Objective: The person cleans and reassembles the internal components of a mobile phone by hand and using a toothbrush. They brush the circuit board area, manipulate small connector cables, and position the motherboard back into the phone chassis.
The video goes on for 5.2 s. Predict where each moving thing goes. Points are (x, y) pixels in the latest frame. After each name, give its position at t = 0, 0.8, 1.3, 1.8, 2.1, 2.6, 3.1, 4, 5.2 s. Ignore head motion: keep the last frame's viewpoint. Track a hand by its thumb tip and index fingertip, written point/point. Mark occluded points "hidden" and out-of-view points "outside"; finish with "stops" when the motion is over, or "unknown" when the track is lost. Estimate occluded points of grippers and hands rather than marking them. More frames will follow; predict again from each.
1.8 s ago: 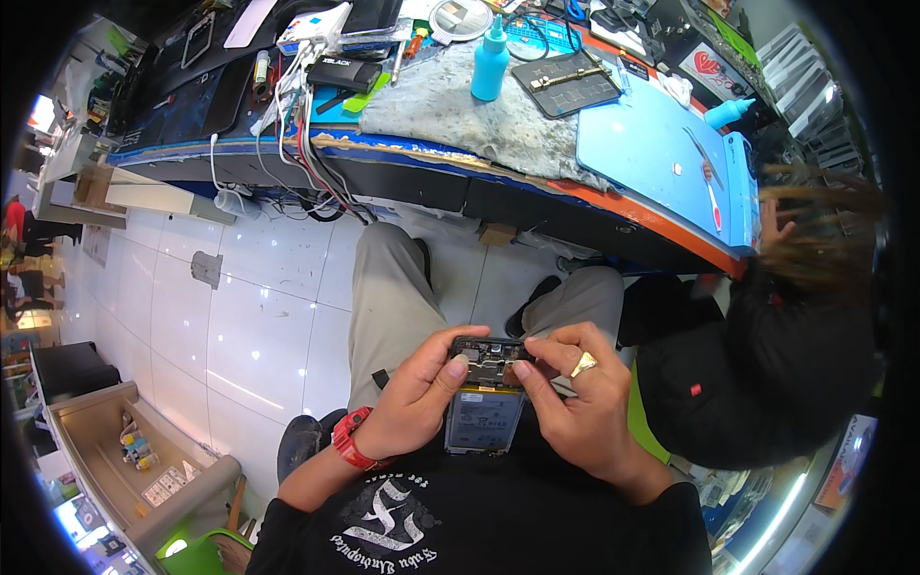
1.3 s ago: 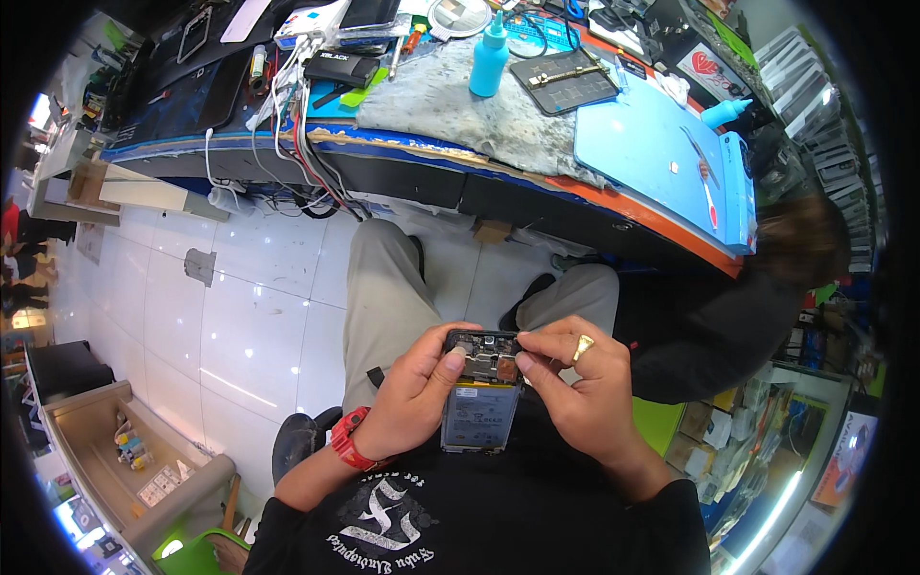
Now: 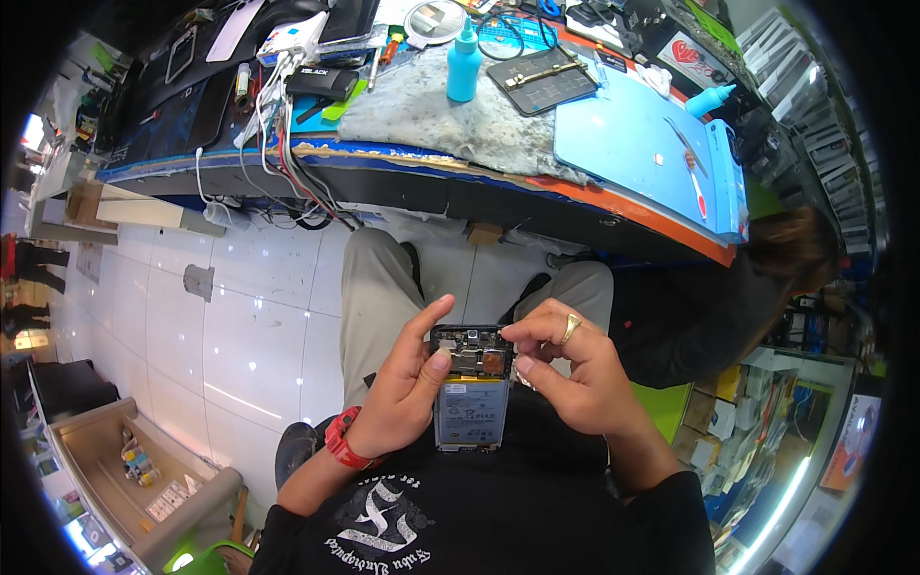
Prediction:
phone motherboard: (473, 356) (475, 356) (475, 361) (472, 359) (476, 356) (480, 352) (483, 353) (479, 356) (487, 369)
left hand: (448, 352)/(461, 313) (441, 351)/(463, 331) (439, 351)/(461, 335) (438, 353)/(458, 333) (441, 349)/(461, 329) (451, 350)/(465, 322) (459, 350)/(470, 311) (460, 352)/(479, 332) (459, 351)/(475, 353)
right hand: (523, 363)/(508, 339) (522, 385)/(513, 371) (517, 393)/(510, 377) (518, 386)/(513, 377) (517, 383)/(518, 375) (527, 387)/(525, 375) (514, 351)/(523, 342) (507, 349)/(516, 338) (515, 360)/(509, 353)

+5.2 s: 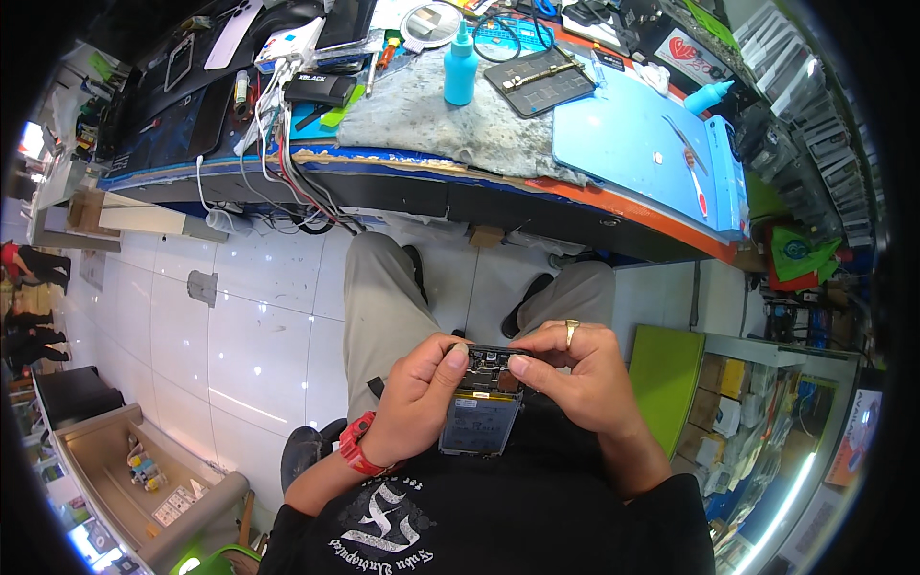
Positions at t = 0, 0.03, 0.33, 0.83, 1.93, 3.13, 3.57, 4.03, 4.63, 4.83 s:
open phone chassis with battery: (483, 402) (483, 403) (484, 405) (486, 405) (501, 408) (508, 409) (509, 407) (510, 413) (506, 397) (506, 398)
phone motherboard: (489, 372) (489, 372) (489, 374) (495, 372) (504, 380) (515, 387) (514, 383) (513, 393) (513, 367) (513, 368)
left hand: (460, 354)/(477, 357) (461, 353)/(477, 358) (468, 352)/(483, 356) (488, 359)/(482, 361) (489, 360)/(492, 369) (495, 361)/(503, 389) (494, 358)/(499, 393) (504, 364)/(492, 391) (492, 356)/(513, 361) (496, 361)/(507, 364)

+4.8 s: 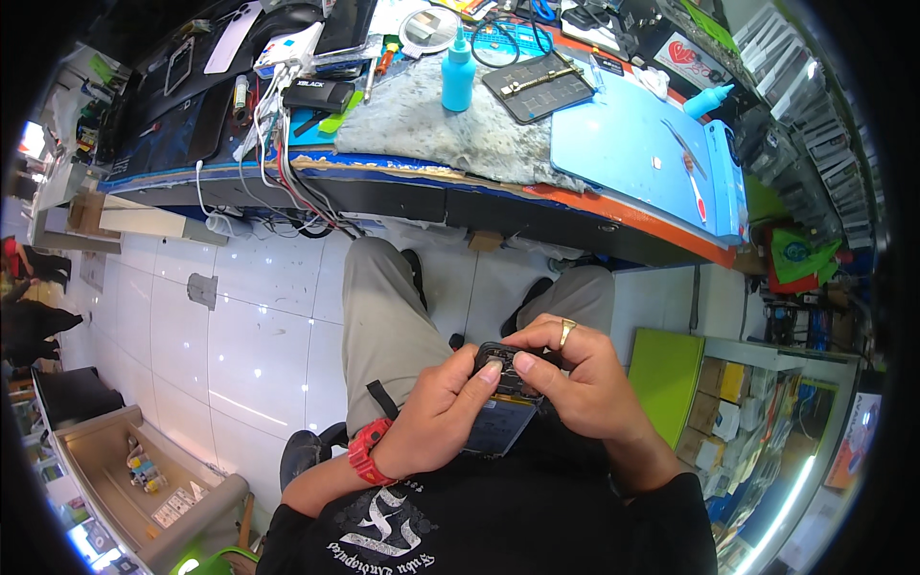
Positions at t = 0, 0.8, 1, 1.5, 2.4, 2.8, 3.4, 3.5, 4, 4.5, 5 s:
left hand: (493, 368)/(504, 370) (497, 376)/(495, 386) (477, 362)/(486, 378) (472, 368)/(486, 381) (464, 361)/(502, 362) (469, 363)/(499, 375) (469, 365)/(501, 377) (469, 365)/(501, 376) (492, 382)/(513, 362) (513, 402)/(520, 366) (514, 403)/(521, 366)
right hand: (521, 361)/(508, 350) (518, 359)/(506, 350) (540, 358)/(532, 343) (537, 376)/(546, 364) (546, 381)/(547, 372) (551, 369)/(549, 357) (544, 373)/(546, 355) (542, 377)/(545, 361) (532, 370)/(533, 356) (529, 372)/(525, 360) (526, 369)/(532, 363)

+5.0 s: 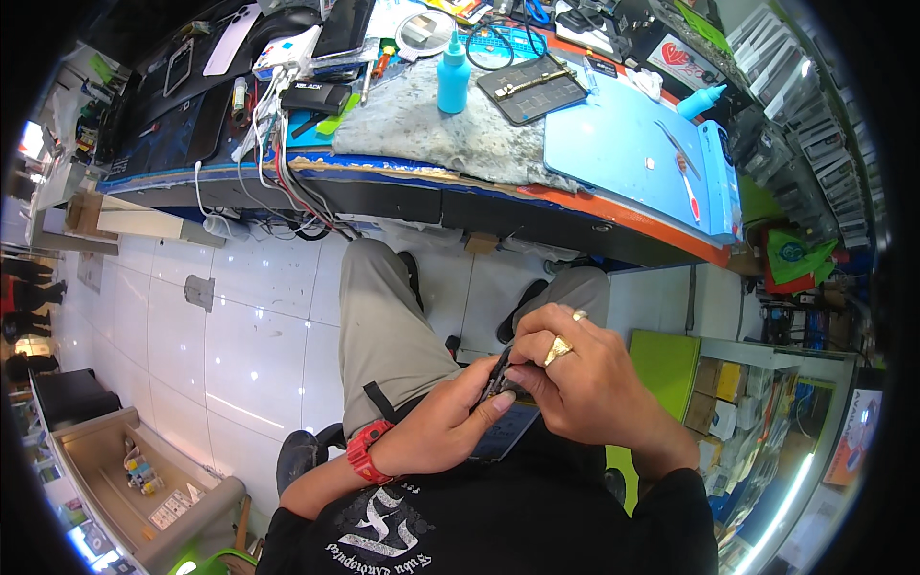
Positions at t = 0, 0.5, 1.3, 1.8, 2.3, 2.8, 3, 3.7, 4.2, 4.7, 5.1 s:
open phone chassis with battery: (510, 413) (505, 401) (499, 391) (498, 391) (494, 391) (496, 392) (495, 392) (492, 394) stops
phone motherboard: (507, 384) (512, 373) (512, 366) (509, 355) (505, 358) (505, 359) (503, 359) (498, 359) (497, 362) (493, 365) (489, 362)
left hand: (508, 400)/(516, 365) (492, 378)/(500, 340) (482, 377)/(481, 363) (480, 382)/(474, 322) (475, 369)/(481, 332) (479, 368)/(484, 335) (482, 366)/(490, 337) (476, 364)/(484, 341) (476, 364)/(480, 328) (474, 364)/(481, 335) (469, 357)/(476, 323)
right hand: (520, 366)/(526, 359) (519, 356)/(522, 348) (543, 369)/(550, 353) (546, 353)/(549, 335) unknown

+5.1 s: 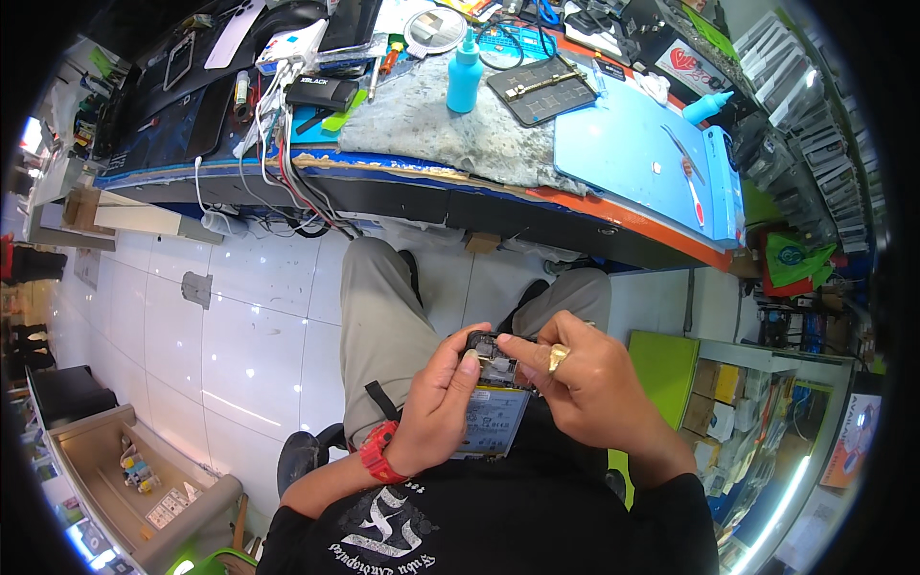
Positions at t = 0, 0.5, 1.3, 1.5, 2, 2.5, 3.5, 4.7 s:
left hand: (477, 360)/(483, 326) (499, 389)/(479, 321) (495, 395)/(481, 322) (493, 396)/(481, 322) (492, 389)/(483, 324) (490, 381)/(481, 317) (486, 374)/(484, 318) (480, 383)/(484, 333)
right hand: (533, 373)/(508, 344) (528, 379)/(524, 349) (532, 392)/(531, 346) (531, 394)/(532, 347) (534, 389)/(533, 348) (537, 387)/(536, 346) (532, 387)/(527, 352) (538, 364)/(521, 343)

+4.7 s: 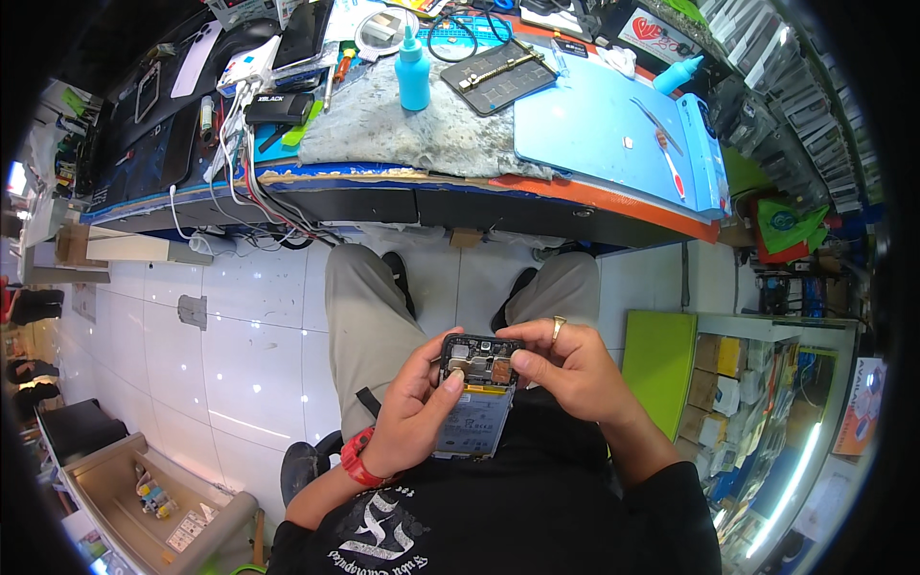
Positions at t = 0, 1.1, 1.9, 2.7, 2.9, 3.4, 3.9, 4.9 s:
open phone chassis with battery: (473, 398) (473, 385) (475, 389) (472, 384) (476, 384) (476, 393) (465, 380) (458, 372)
phone motherboard: (482, 364) (476, 350) (478, 354) (473, 349) (478, 355) (480, 364) (465, 351) (458, 343)
left hand: (458, 382)/(460, 330) (472, 401)/(452, 329) (473, 403)/(456, 332) (468, 396)/(451, 328) (471, 401)/(456, 336) (473, 409)/(462, 348) (464, 397)/(444, 332) (457, 393)/(434, 329)
right hand: (516, 358)/(498, 338) (481, 372)/(509, 310) (478, 376)/(499, 320) (490, 398)/(513, 304) (482, 386)/(501, 310) (479, 391)/(500, 320) (501, 385)/(495, 351) (477, 365)/(478, 340)

